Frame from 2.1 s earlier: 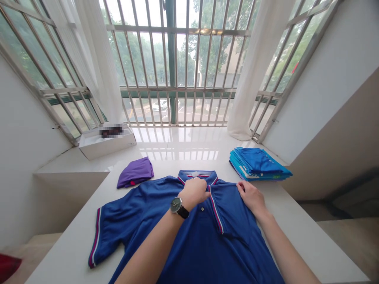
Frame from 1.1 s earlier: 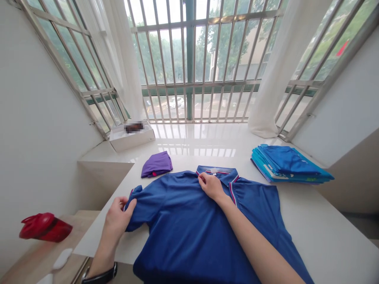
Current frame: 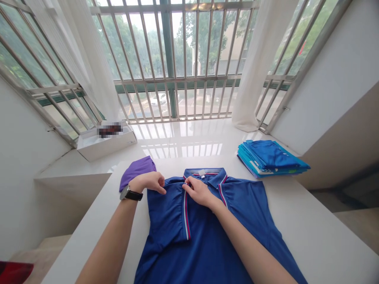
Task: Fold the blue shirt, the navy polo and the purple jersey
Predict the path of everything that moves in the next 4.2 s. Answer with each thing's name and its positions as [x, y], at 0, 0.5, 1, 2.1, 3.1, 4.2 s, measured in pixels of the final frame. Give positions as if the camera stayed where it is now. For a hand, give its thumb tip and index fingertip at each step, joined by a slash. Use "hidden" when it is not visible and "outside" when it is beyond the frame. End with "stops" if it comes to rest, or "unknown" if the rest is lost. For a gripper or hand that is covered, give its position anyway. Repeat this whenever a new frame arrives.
navy polo shirt: [212, 237] [213, 237] [214, 235] [218, 245] [211, 242] [214, 240]
left hand: [164, 193]/[161, 190] [163, 183]/[161, 184] [161, 185]/[156, 187] [154, 212]/[151, 217] [188, 188]/[189, 179] [193, 188]/[189, 174]
right hand: [183, 185]/[185, 187] [189, 183]/[189, 185] [189, 183]/[189, 184] [183, 190]/[183, 190] [228, 198]/[227, 184] [223, 191]/[225, 175]

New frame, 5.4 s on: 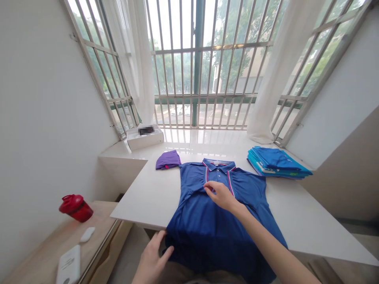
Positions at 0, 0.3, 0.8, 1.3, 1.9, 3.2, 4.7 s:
navy polo shirt: [223, 217] [224, 214] [227, 218] [224, 215] [223, 211] [215, 204] [211, 191]
left hand: [172, 246]/[171, 234] [173, 238]/[172, 242] [181, 279]/[193, 255] [173, 184]/[172, 186] [187, 167]/[185, 167] [180, 162]/[181, 156] [199, 164]/[196, 158]
right hand: [207, 189]/[204, 188] [193, 190]/[190, 188] [191, 201]/[188, 206] [239, 176]/[234, 176] [256, 178]/[262, 177] [240, 171]/[237, 173] [223, 167]/[224, 162]

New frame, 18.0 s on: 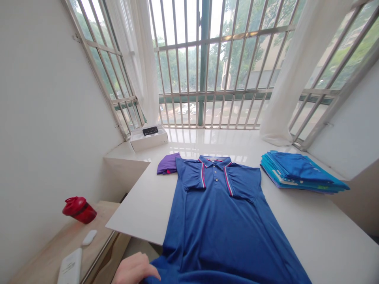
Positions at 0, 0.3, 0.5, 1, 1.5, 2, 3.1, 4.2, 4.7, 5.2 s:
navy polo shirt: hidden [224, 219] [224, 213] [223, 213] [223, 214] [223, 215] [220, 193] [218, 195] [218, 195] [221, 199]

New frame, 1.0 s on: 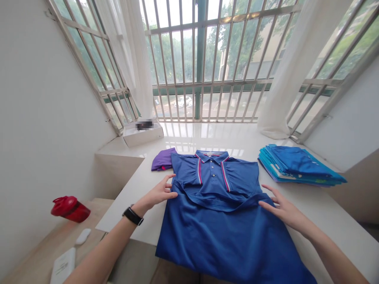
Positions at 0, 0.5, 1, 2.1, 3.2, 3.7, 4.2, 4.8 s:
navy polo shirt: [220, 213] [220, 214] [220, 215] [217, 191] [215, 194] [215, 194] [219, 197] [218, 191]
left hand: [179, 194]/[177, 176] [177, 190]/[176, 189] [178, 192]/[181, 189] [183, 161]/[187, 159] [196, 174]/[194, 165] [206, 204]/[205, 186] [190, 166]/[183, 166] [186, 168]/[184, 165]
right hand: [259, 200]/[261, 186] [267, 207]/[269, 206] [263, 205]/[262, 198] [246, 169]/[245, 165] [235, 168]/[233, 166] [246, 189]/[244, 183] [202, 162]/[201, 164] [185, 161]/[184, 160]

